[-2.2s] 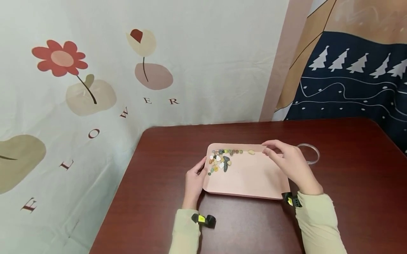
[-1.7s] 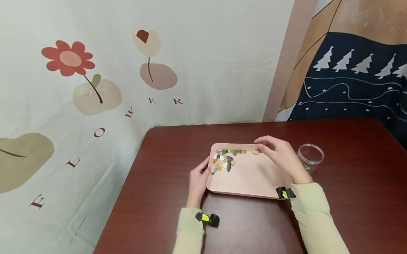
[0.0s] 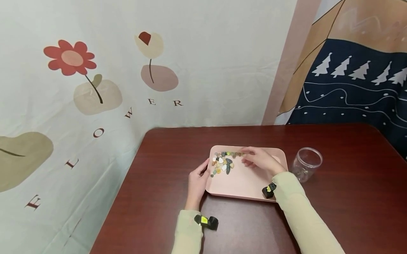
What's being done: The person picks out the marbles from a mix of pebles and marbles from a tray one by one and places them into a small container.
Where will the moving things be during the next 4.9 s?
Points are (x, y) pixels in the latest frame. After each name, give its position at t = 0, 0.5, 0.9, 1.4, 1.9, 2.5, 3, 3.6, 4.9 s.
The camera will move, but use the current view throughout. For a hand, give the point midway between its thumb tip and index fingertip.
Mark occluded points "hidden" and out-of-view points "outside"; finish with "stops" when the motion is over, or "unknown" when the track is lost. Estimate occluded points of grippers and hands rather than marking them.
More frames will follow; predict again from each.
olive-green glass marble: (243, 155) (243, 155) (243, 155) (243, 155) (243, 156) (244, 157) (246, 156) (248, 156) (257, 157)
right hand: (236, 154) (235, 155) (235, 155) (236, 156) (238, 160) (239, 162) (241, 160) (242, 160) (252, 159)

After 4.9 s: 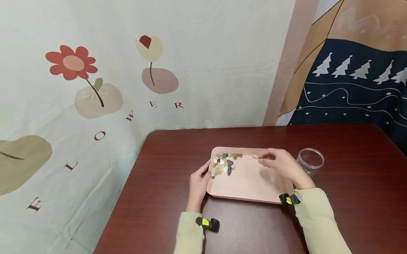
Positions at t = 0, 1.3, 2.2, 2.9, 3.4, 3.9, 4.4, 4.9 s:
olive-green glass marble: (259, 158) (266, 156) (279, 146) (291, 143) (305, 140) (320, 140) (325, 141) (320, 144)
right hand: (253, 160) (259, 157) (275, 148) (286, 144) (300, 140) (317, 140) (322, 141) (317, 144)

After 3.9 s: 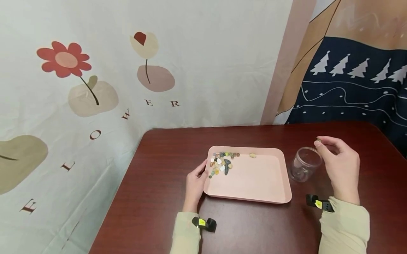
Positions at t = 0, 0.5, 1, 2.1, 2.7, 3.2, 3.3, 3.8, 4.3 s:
olive-green glass marble: (317, 139) (322, 140) (317, 143) (310, 146) (307, 148) (307, 148) (307, 148) hidden hidden
right hand: (314, 140) (320, 141) (314, 143) (308, 147) (304, 149) (304, 149) (305, 149) (306, 147) (308, 144)

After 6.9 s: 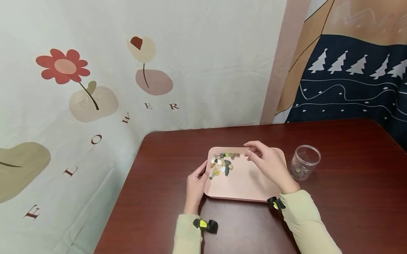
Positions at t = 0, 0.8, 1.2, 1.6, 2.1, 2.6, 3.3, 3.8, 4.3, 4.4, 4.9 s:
right hand: (240, 149) (226, 151) (225, 151) (223, 155) (223, 158) (222, 161) (223, 160) (223, 159) (225, 157) stops

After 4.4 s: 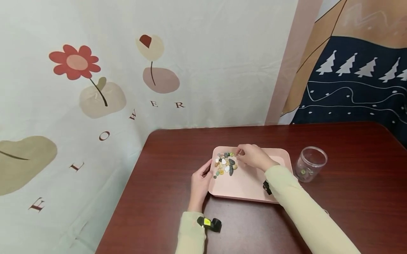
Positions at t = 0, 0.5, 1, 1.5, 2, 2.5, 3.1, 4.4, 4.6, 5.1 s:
gray glass marble: (237, 154) (240, 156) (241, 156) (246, 157) (253, 157) (258, 155) (262, 154) (289, 145) (298, 143) (317, 141)
right hand: (231, 157) (233, 158) (235, 158) (239, 159) (248, 159) (251, 158) (257, 155) (283, 145) (291, 143) (313, 140)

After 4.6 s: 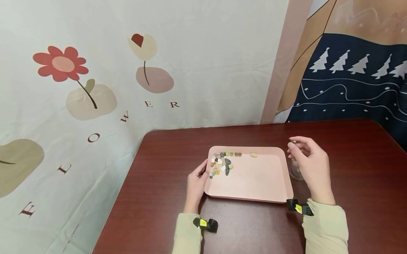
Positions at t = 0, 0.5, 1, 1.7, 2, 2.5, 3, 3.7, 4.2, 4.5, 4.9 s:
gray glass marble: (293, 142) (311, 139) (318, 139) (313, 143) (311, 144) (309, 144) (306, 145) (304, 146) (303, 146) hidden hidden
right hand: (286, 142) (307, 138) (316, 139) (311, 143) (309, 143) (306, 144) (303, 145) (301, 145) (300, 146) (301, 146) (304, 145)

